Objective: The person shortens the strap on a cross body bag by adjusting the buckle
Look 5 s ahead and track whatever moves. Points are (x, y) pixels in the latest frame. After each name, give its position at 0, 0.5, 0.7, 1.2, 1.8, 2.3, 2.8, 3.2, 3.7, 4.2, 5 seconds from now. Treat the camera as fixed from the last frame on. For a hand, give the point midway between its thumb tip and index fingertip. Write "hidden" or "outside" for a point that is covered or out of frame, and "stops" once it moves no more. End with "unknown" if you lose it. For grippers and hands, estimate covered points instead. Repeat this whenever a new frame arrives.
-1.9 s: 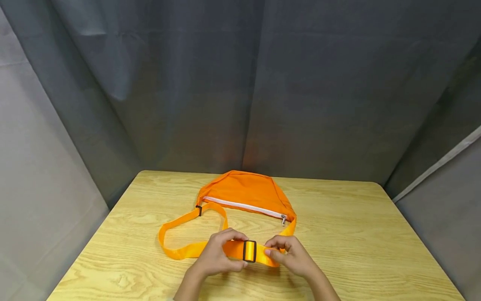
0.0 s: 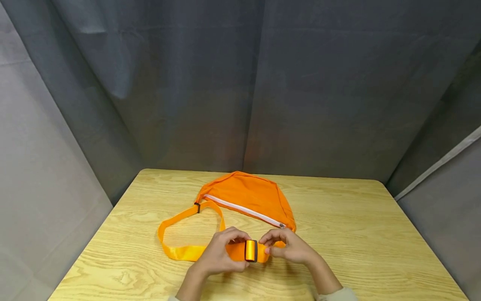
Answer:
left hand: (256, 249) (255, 249) (255, 249) (253, 248) (255, 249) (254, 250) (254, 250) (254, 249) (252, 247) (242, 248) (232, 247)
right hand: (270, 244) (267, 243) (266, 243) (269, 245) (263, 243) (265, 244) (266, 246) (261, 247) (259, 248) (261, 248) (268, 246)

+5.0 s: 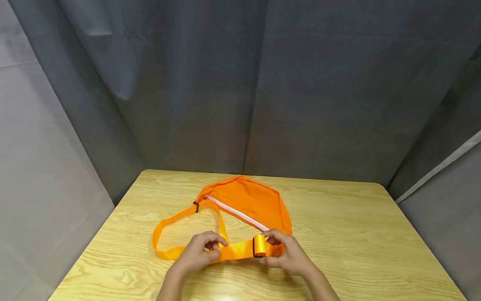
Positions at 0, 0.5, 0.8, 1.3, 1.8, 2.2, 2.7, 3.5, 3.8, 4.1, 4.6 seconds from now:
left hand: (231, 248) (243, 247) (239, 247) (235, 245) (249, 246) (241, 246) (251, 246) (235, 245) (243, 244) (254, 245) (258, 248)

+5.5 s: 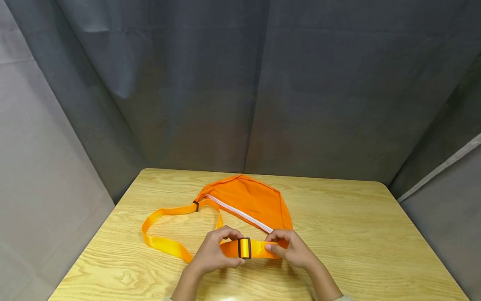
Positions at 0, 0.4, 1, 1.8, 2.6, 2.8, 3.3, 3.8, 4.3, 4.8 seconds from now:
left hand: (250, 248) (252, 248) (254, 249) stops
right hand: (272, 244) (271, 243) (268, 241) (264, 242) (268, 242) (267, 242) (274, 244) (268, 242) (263, 247) (262, 249)

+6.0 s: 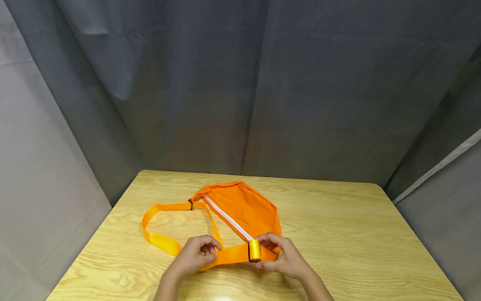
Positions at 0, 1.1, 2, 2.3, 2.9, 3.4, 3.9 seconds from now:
left hand: (227, 250) (239, 250) (241, 251) (229, 252) (230, 249) (217, 222) (207, 198)

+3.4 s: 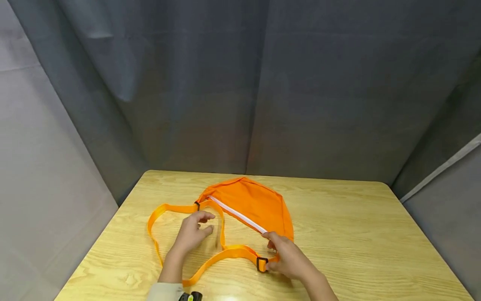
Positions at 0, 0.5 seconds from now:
left hand: (222, 222) (211, 198)
right hand: (270, 248) (260, 255)

